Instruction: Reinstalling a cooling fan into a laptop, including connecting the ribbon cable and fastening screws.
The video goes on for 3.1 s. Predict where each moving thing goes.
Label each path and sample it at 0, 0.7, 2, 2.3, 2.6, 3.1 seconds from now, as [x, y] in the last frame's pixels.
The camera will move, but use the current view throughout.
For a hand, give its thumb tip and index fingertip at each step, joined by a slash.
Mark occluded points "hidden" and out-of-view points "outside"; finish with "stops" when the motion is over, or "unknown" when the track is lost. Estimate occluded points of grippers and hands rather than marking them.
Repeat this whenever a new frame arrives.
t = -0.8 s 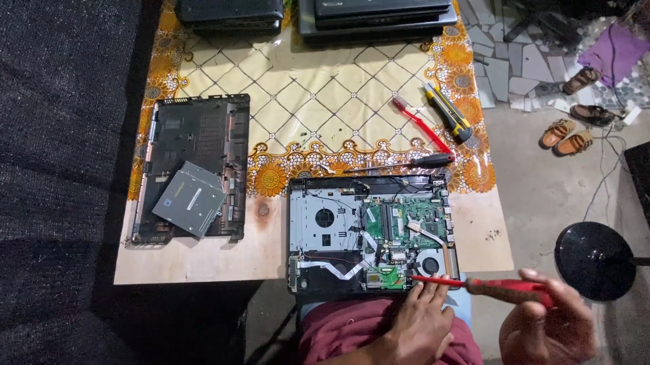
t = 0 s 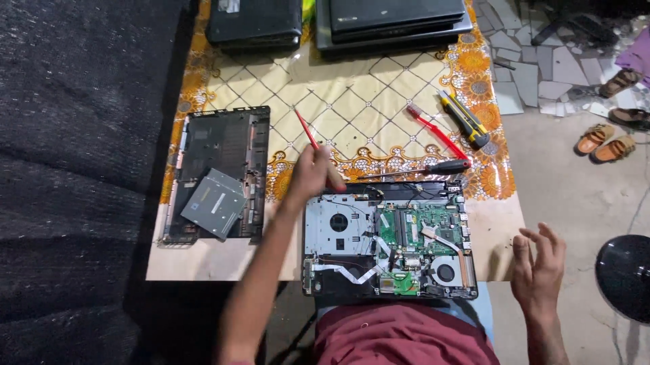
red screwdriver with red and grey handle: [318, 150] [278, 138] [292, 129] stops
left hand: [326, 145]/[328, 152] [287, 134]/[285, 116] [289, 240]/[291, 233] [243, 245]/[242, 234] [343, 228]/[340, 216] [325, 201]/[324, 181]
right hand: [517, 240]/[519, 231] [511, 232]/[510, 226] [505, 228]/[509, 225] [506, 229]/[511, 227] [505, 229]/[510, 227] [374, 222]/[388, 216]

